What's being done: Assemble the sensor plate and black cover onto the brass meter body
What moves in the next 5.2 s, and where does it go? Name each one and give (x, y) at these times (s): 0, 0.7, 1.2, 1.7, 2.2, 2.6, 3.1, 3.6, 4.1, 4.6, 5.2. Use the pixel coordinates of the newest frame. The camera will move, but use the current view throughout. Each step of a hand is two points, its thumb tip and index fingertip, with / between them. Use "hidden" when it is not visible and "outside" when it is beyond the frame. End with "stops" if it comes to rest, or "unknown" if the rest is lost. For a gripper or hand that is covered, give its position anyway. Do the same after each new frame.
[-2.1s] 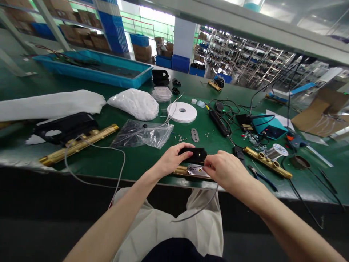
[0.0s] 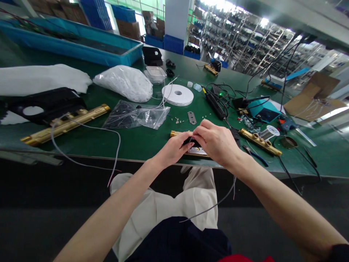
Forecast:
black plastic cover: (193, 142) (196, 143) (197, 145) (203, 145) stops
grey sensor cable: (225, 196) (230, 193) (229, 198) (229, 186) (223, 190) (172, 179) (173, 180) (175, 182) stops
left hand: (194, 144)/(197, 138) (190, 144)/(200, 138) (196, 145)/(201, 141) (197, 144)/(206, 142) (199, 143)/(207, 140) (206, 150)/(206, 140) (205, 145)/(206, 141) (203, 145)/(206, 141) (204, 146)/(206, 142) stops
right hand: (195, 136)/(196, 137) (197, 144)/(197, 149) (200, 142)/(200, 144) (215, 135)/(214, 135) (213, 151)/(209, 150) (207, 147)/(206, 150) (208, 147)/(209, 141) (210, 147)/(209, 142) (211, 147)/(209, 142) (212, 148)/(210, 144) (213, 156)/(212, 146)

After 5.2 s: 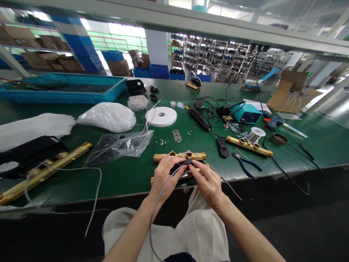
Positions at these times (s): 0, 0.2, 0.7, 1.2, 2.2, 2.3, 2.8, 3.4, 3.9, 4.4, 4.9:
black plastic cover: (183, 164) (183, 165) (183, 164) (179, 168) (178, 164) (176, 164) (175, 174) (175, 172) (182, 168) stops
grey sensor cable: (152, 218) (152, 219) (153, 220) (150, 224) (211, 172) (206, 177) (204, 184) (204, 182) (190, 192) (195, 190) (185, 182)
left hand: (185, 167)/(186, 161) (185, 167)/(186, 162) (184, 165)/(185, 161) (183, 166)/(185, 162) (179, 164)/(181, 156) (179, 166)/(177, 156) (169, 179)/(169, 166) (172, 181)/(171, 164) (179, 175)/(180, 163) (180, 175)/(181, 164) (177, 179)/(180, 161)
right hand: (196, 175)/(190, 166) (196, 174)/(190, 165) (192, 167)/(188, 159) (188, 169)/(182, 165) (180, 164)/(180, 161) (177, 165)/(174, 162) (184, 178)/(174, 170) (183, 176)/(174, 170) (201, 191)/(190, 186) (192, 176)/(187, 162) (192, 179)/(186, 165)

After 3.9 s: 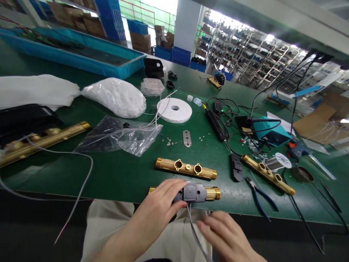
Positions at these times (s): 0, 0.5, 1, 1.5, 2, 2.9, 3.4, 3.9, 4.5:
grey sensor cable: (196, 237) (202, 232) (190, 212) (190, 211) (189, 211) (198, 234) (201, 235) (193, 221) (192, 223)
small silver screw: hidden hidden hidden hidden (198, 139) (197, 192) (202, 193) (198, 194) (198, 194)
left hand: (184, 200)/(189, 184) (185, 200)/(190, 185) (180, 202)/(189, 181) (178, 205)/(188, 187) (179, 207)/(189, 188) (184, 202)/(192, 187) (185, 201)/(192, 185) (183, 201)/(190, 186) (183, 203)/(190, 187)
right hand: (211, 237)/(196, 224) (199, 204)/(197, 183) (198, 207)/(196, 186) (202, 138)/(197, 140) (200, 140)/(200, 141) (201, 193)/(197, 193) (213, 192)/(205, 186) (205, 141)/(202, 140) (202, 146)/(200, 148)

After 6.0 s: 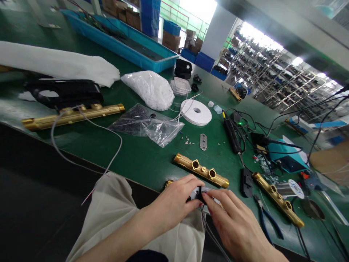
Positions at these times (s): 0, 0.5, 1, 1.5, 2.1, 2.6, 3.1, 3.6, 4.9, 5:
black plastic cover: (201, 194) (205, 195) (207, 194) (207, 197) (205, 195) (206, 197) (208, 194) (210, 194) (216, 199) (216, 199)
brass meter body with sensor plate: (198, 196) (206, 196) (208, 195) (206, 199) (202, 198) (205, 198) (208, 196) (212, 196) (215, 200) (215, 200)
grey sensor cable: (213, 237) (206, 216) (211, 221) (211, 241) (207, 239) (209, 241) (219, 241) (229, 245) (220, 236) (220, 236)
small silver screw: (214, 196) (214, 196) (214, 196) (214, 196) (214, 196) (214, 196) (214, 196) (217, 195) (204, 177) (205, 177)
black electric screwdriver: (232, 135) (232, 135) (247, 119) (303, 169) (289, 180) (294, 157) (339, 196) outside outside outside
left hand: (202, 203)/(208, 189) (198, 202)/(206, 189) (200, 203)/(208, 189) (201, 206)/(209, 191) (201, 206)/(207, 193) (201, 204)/(208, 193) (203, 200)/(209, 188) (208, 203)/(213, 181) (219, 180)/(214, 184) (218, 180)/(214, 184)
right hand: (215, 211)/(202, 197) (233, 146)/(229, 143) (245, 126)/(251, 126) (339, 164)/(337, 142) (270, 184)/(285, 175) (301, 188)/(251, 145) outside outside unknown

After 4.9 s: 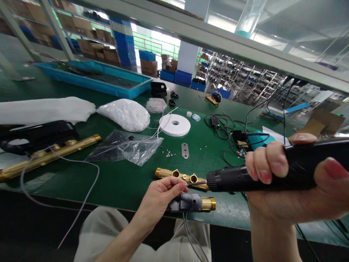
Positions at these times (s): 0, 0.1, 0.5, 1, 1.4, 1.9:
grey sensor cable: (191, 237) (191, 237) (193, 239) (200, 248) stops
small silver screw: (187, 185) (187, 185) (193, 192) (196, 201) (196, 201) hidden
black electric screwdriver: (286, 167) (285, 167) (277, 165) (271, 171) (266, 169) (253, 162)
left hand: (186, 184)/(186, 189) (186, 184)/(186, 189) (189, 195)/(194, 194) (193, 211)/(199, 195) (196, 213)/(197, 196) (195, 212)/(196, 196)
right hand: (328, 157)/(303, 143) (326, 158)/(299, 143) (286, 156)/(276, 145) (258, 169)/(254, 158) (249, 167)/(246, 157) (211, 172)/(216, 166)

